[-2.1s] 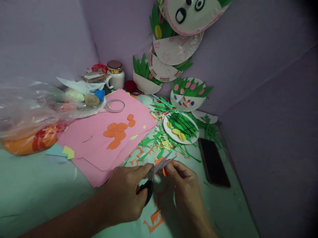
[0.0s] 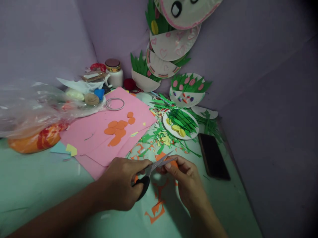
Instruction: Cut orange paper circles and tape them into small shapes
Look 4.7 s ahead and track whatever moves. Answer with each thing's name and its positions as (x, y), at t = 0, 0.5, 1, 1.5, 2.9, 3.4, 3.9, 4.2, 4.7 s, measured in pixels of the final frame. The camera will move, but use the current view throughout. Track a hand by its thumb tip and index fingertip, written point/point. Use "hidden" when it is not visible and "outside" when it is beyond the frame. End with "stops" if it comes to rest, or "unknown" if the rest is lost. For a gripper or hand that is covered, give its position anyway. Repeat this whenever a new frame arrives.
black-handled scissors: (149, 172) (150, 172) (149, 171) (149, 170) (143, 159) (152, 168) (146, 161) (152, 171) (154, 179)
round orange paper piece: (173, 165) (172, 165) (173, 163) (173, 163) (162, 175) (157, 186) (155, 176) (170, 171) (175, 170)
left hand: (140, 181)/(153, 174) (140, 182)/(153, 179) (139, 180)/(145, 182) (138, 180)/(149, 179) (148, 176)/(151, 160) (146, 184)/(154, 171) (153, 177)/(154, 161) (152, 187)/(153, 175) (147, 191)/(157, 180)
right hand: (165, 163)/(163, 166) (164, 163)/(162, 166) (164, 162)/(163, 169) (166, 161)/(164, 168) (153, 178)/(156, 185) (150, 193)/(152, 199) (152, 178)/(152, 178) (168, 171)/(171, 173) (174, 171)/(175, 171)

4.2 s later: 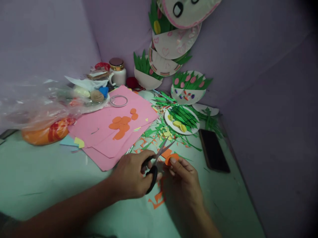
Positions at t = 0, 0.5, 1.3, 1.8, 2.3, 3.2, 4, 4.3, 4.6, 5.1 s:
black-handled scissors: (155, 161) (157, 169) (157, 168) (157, 167) (156, 168) (155, 167) (154, 168) (154, 167) (151, 160) (154, 171)
round orange paper piece: (172, 159) (177, 158) (179, 159) (178, 158) (177, 159) (177, 160) (178, 160) (179, 160) (181, 161) (174, 171)
left hand: (155, 175)/(156, 164) (151, 178)/(160, 170) (150, 177)/(158, 174) (150, 177)/(155, 177) (147, 177)/(156, 175) (145, 176)/(150, 179) (145, 177)/(150, 180) (145, 175)/(148, 180) (150, 172)/(152, 171) (142, 179)/(150, 179)
right hand: (171, 159)/(173, 161) (176, 159)/(177, 159) (176, 158)/(177, 159) (177, 159)/(178, 159) (176, 158)/(176, 160) (179, 157)/(175, 161) (179, 157)/(177, 159) (179, 157)/(176, 160) (180, 157)/(178, 163) (171, 168)/(170, 169)

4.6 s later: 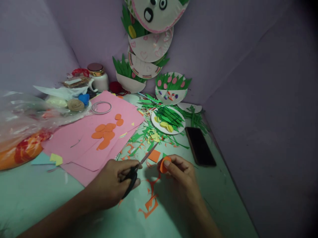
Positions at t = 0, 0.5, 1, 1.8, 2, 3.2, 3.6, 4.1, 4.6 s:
black-handled scissors: (137, 168) (140, 179) (139, 179) (140, 178) (139, 179) hidden (133, 164) (141, 179) (139, 179)
round orange paper piece: (165, 165) (159, 176) (158, 176) (157, 175) (157, 176) (157, 182) (160, 168) (157, 174) (156, 175)
left hand: (136, 181)/(139, 179) (127, 191)/(136, 189) (128, 190)/(137, 190) (128, 190)/(132, 193) (127, 191)/(131, 193) unknown
right hand: (164, 161)/(163, 167) (156, 173)/(154, 175) (156, 172)/(154, 174) (155, 171)/(153, 175) (155, 171)/(154, 176) (154, 183)/(151, 189) (159, 166)/(156, 168) (155, 170)/(153, 172) (155, 172)/(152, 174)

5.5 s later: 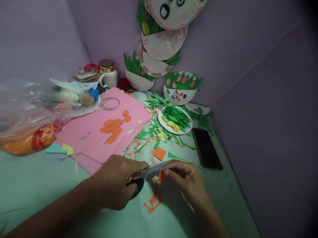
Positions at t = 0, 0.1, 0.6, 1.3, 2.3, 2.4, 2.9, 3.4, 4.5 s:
black-handled scissors: (144, 175) (144, 175) (144, 167) (150, 170) (141, 156) stops
round orange paper piece: (162, 174) (163, 174) (163, 171) (134, 131) (112, 127) stops
folded orange paper piece: (159, 154) (159, 154) (159, 154) (159, 154) (164, 161) (164, 165) (151, 171) (152, 168) (153, 166)
left hand: (131, 183)/(142, 182) (131, 183)/(143, 182) (137, 177)/(140, 180) (141, 192)/(143, 181) (143, 166)/(145, 165) (143, 168)/(146, 164) (142, 170)/(146, 162) (143, 171)/(148, 159) (147, 170)/(147, 153)
right hand: (162, 170)/(159, 172) (162, 170)/(159, 172) (162, 166)/(161, 170) (124, 130)/(126, 128) (162, 163)/(166, 167) (158, 166)/(161, 170) unknown

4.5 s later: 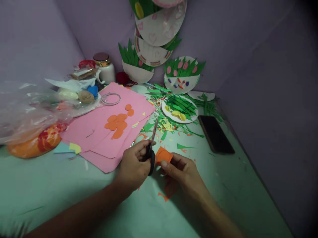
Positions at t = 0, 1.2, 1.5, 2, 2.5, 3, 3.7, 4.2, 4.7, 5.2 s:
black-handled scissors: (151, 147) (163, 164) (162, 164) (161, 164) (160, 164) stops
folded orange paper piece: (163, 157) (181, 150) (180, 150) (182, 149) (182, 149) (182, 149) (181, 150) (184, 151) stops
left hand: (159, 160)/(156, 144) (157, 174)/(162, 174) (157, 175)/(162, 174) (153, 175)/(160, 175) (152, 174)/(159, 175) (154, 173)/(160, 176) (155, 175)/(158, 180) (157, 174)/(160, 179) (153, 175)/(157, 180) (157, 173)/(157, 181)
right hand: (161, 161)/(159, 164) (175, 151)/(174, 153) (176, 152)/(175, 155) (177, 150)/(177, 153) (181, 149)/(178, 153) (184, 148)/(179, 153) (182, 148)/(178, 156) (184, 149)/(179, 153) (185, 150)/(182, 157) (185, 150)/(183, 156)

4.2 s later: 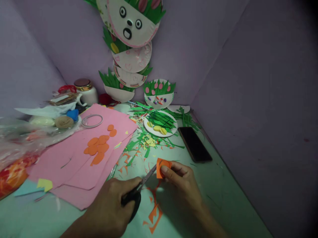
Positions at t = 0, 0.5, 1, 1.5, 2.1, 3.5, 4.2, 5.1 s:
black-handled scissors: (140, 186) (140, 187) (140, 188) (139, 187) (142, 182) (131, 173) (136, 175) (144, 188)
folded orange paper piece: (163, 169) (164, 170) (163, 170) (164, 171) (165, 166) (161, 170) (149, 192) (164, 172)
left hand: (138, 199)/(142, 204) (134, 202)/(139, 207) (138, 199)/(139, 208) (140, 199)/(143, 204) (140, 198)/(143, 190) (139, 183)/(139, 177) (142, 190)/(141, 173) (136, 203)/(148, 181)
right hand: (161, 166)/(159, 172) (162, 168)/(161, 175) (162, 168)/(161, 174) (161, 169)/(161, 176) (163, 165)/(161, 168) (157, 171)/(158, 172) (139, 195)/(141, 199) (157, 171)/(157, 173)

